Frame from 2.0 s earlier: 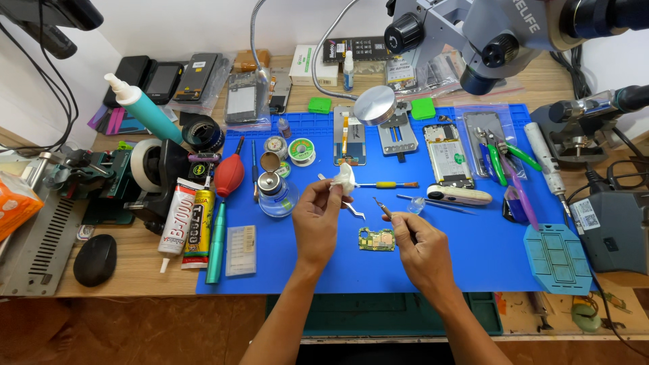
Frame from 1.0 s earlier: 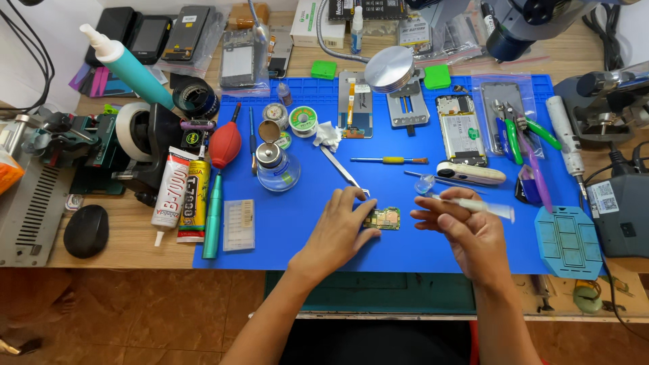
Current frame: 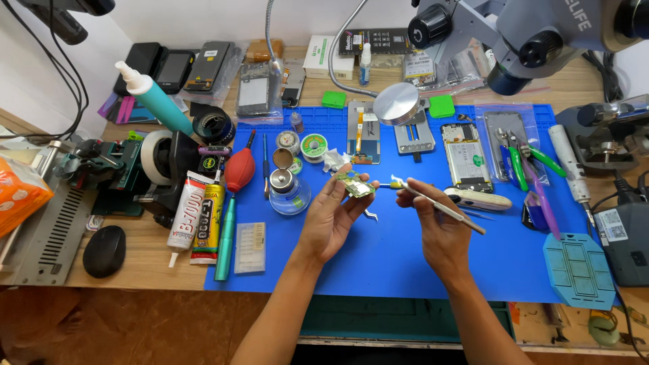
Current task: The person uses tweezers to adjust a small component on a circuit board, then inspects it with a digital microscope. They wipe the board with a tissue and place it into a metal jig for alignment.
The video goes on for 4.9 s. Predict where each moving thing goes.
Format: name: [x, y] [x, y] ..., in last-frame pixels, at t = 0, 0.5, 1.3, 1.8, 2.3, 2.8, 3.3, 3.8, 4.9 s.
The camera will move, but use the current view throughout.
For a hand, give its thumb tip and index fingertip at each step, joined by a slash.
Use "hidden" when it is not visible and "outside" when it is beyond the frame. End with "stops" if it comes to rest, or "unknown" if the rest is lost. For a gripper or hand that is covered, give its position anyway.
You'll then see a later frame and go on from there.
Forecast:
silver craft knife: [441, 207] [429, 213] [422, 213] [423, 215] [422, 217] [424, 216] [423, 217] [423, 218] [427, 211]
left hand: [342, 183]/[351, 166] [346, 186]/[351, 170] [346, 187]/[353, 173] [346, 187]/[354, 174] [346, 188]/[355, 175] [346, 189]/[356, 175] [347, 189]/[355, 176] [346, 189]/[357, 175] [350, 193]/[345, 175]
right hand: [416, 196]/[408, 181] [391, 205]/[394, 196] [384, 205]/[387, 196] [383, 208]/[385, 199] [381, 209]/[382, 200] [383, 208]/[384, 199] [380, 210]/[382, 201] [380, 209]/[383, 201] [389, 206]/[390, 200]

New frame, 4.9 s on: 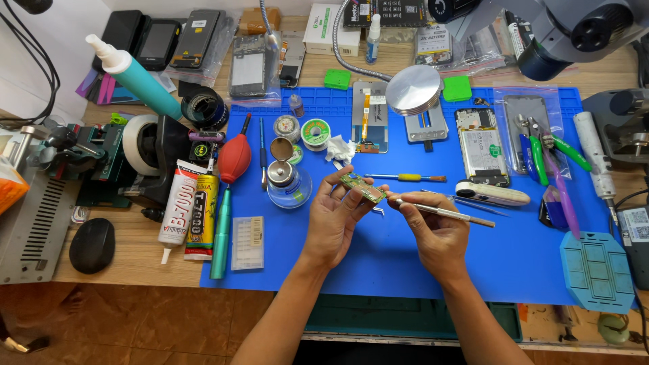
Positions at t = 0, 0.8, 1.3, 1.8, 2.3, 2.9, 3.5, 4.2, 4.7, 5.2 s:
left hand: [357, 189]/[351, 167] [358, 191]/[351, 166] [358, 192]/[350, 170] [357, 191]/[353, 167] [355, 190]/[356, 168] [354, 190]/[359, 169] [352, 189]/[358, 170] [353, 189]/[362, 172] stops

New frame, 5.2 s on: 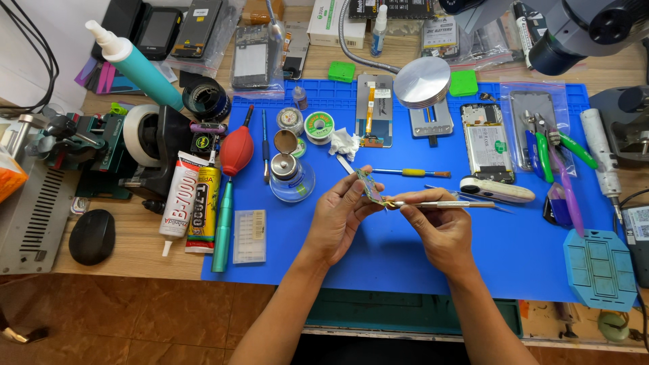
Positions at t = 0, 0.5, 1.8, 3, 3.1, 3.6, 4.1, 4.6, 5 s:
small green circuit board: [370, 189] [370, 189] [329, 202] [337, 203] [337, 203] [332, 212] [359, 224] [396, 228] [352, 198]
silver craft knife: [442, 205] [443, 207] [486, 135] stops
grey metal board jig: [431, 118] [431, 118] [431, 118] [485, 115] [505, 154] [405, 234] [417, 233] [415, 228] [393, 194]
teal octagonal pad: [600, 269] [600, 269] [600, 269] [600, 269] [600, 269] [600, 269] [615, 261] [524, 264] [414, 253]
left hand: [359, 183]/[368, 169] [358, 184]/[369, 168] [325, 206]/[326, 183] [333, 208]/[331, 185] [330, 205]/[323, 180] [332, 209]/[323, 183] [392, 231]/[378, 223] [399, 250]/[392, 224] [366, 225]/[360, 182]
right hand: [400, 205]/[405, 200] [398, 206]/[404, 202] [405, 156]/[407, 152] [477, 147]/[512, 126] [507, 196]/[527, 173] [424, 258]/[416, 214] [562, 258]/[613, 249] [494, 276]/[516, 244] [403, 274]/[412, 246]

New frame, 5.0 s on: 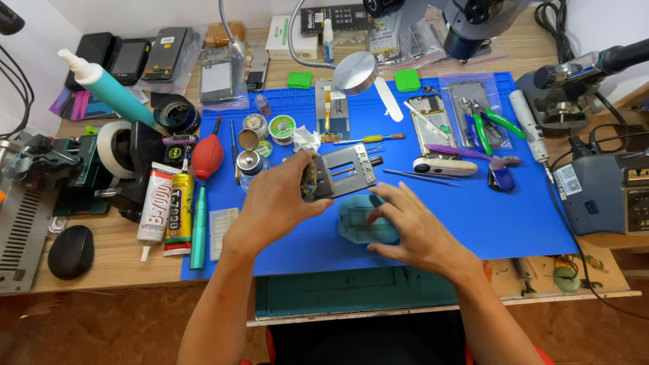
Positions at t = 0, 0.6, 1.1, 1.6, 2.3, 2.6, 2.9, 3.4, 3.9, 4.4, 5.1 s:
small green circuit board: [309, 179] [335, 204] [305, 221] [297, 217] [297, 212] [300, 210] [299, 209] [299, 208] [337, 211] [358, 214] [353, 215]
grey metal board jig: [343, 171] [371, 212] [365, 215] [361, 216] [368, 214] [368, 214] [368, 214] [365, 216] [371, 216] [373, 216] [380, 214]
teal octagonal pad: [366, 219] [372, 237] stops
left hand: [324, 202]/[314, 165] [352, 229]/[341, 181] [327, 236]/[316, 226] [317, 222]/[309, 224] [317, 202]/[311, 208] [320, 201]/[312, 203] [319, 200]/[313, 198] [318, 203]/[312, 190] [333, 203]/[338, 185] [334, 204]/[337, 180] [358, 238]/[353, 181]
right hand: [366, 248]/[371, 221] [375, 235]/[373, 197] [376, 235]/[371, 201] [367, 246]/[363, 196] [349, 163]/[351, 155] [364, 91]/[378, 60] [351, 92]/[367, 79] [374, 239]/[370, 194] [371, 233]/[368, 188] [363, 238]/[363, 195] [419, 218]/[414, 211]

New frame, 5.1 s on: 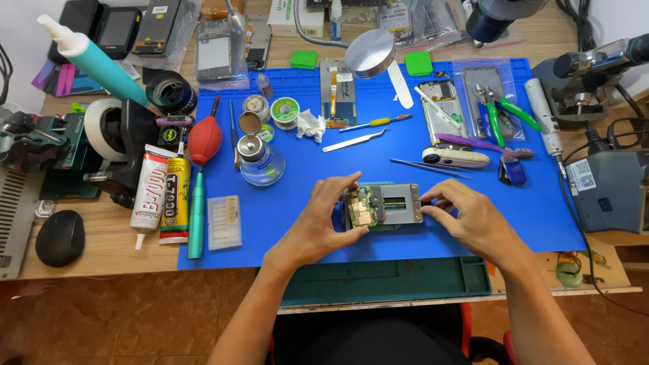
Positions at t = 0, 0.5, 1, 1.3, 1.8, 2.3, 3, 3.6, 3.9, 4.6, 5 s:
small green circuit board: [360, 207] [342, 196] [342, 198] [334, 201] [316, 185] [313, 175] [318, 171] [319, 163] [316, 165] [321, 172] [322, 177]
grey metal board jig: [387, 206] [384, 206] [389, 207] [389, 208] [386, 213] [389, 223] [378, 228] [386, 231] [389, 230] [378, 236] [344, 259]
left hand: [364, 230]/[360, 170] [355, 215]/[332, 164] [358, 219]/[338, 169] [358, 218]/[335, 176] [345, 211]/[309, 168] [313, 195]/[301, 172] [314, 200]/[302, 167] [325, 189]/[308, 170] [324, 189]/[305, 175] [354, 223]/[350, 215] [310, 201]/[309, 194]
right hand: [427, 210]/[422, 203] [430, 198]/[421, 197] [430, 194]/[422, 198] [431, 196]/[421, 198] [430, 195]/[422, 197] [434, 195]/[425, 198] [426, 202]/[421, 193] [429, 197]/[421, 195] [424, 205]/[424, 188] [431, 196]/[421, 199] [314, 135]/[299, 130]

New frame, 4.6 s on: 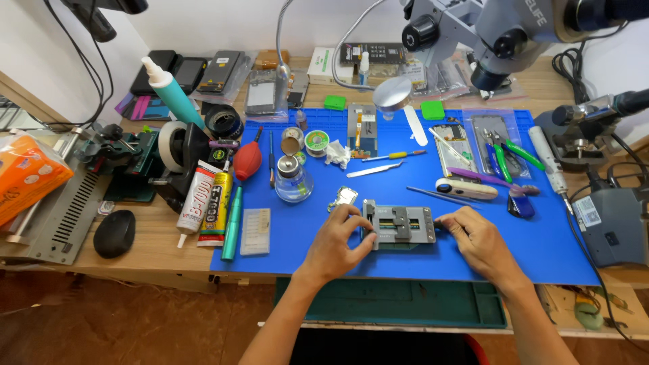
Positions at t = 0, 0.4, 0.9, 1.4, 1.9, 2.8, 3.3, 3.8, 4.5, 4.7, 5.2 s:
crumpled white tissue: [338, 154] [331, 152] [278, 161] [278, 166] [340, 169] [370, 231] [370, 223] [382, 200] [384, 226] [380, 240] [363, 221]
grey metal board jig: [400, 225] [373, 232] [373, 232] [373, 232] [373, 232] [380, 216] [378, 217] [386, 214] [389, 211] [390, 209] [388, 214]
left hand: [374, 236]/[371, 229] [337, 212]/[337, 206] [313, 209]/[313, 200] [308, 211]/[311, 202] [371, 237]/[350, 193] [375, 257]/[356, 193] stops
right hand: [445, 217]/[436, 221] [341, 161]/[329, 157] [288, 164]/[279, 168] [284, 169]/[282, 169] [348, 176]/[344, 176] [378, 235]/[382, 235] [377, 225]/[383, 228] [390, 198]/[392, 199] [388, 229]/[397, 232] [386, 242]/[394, 243] [371, 222]/[376, 220]

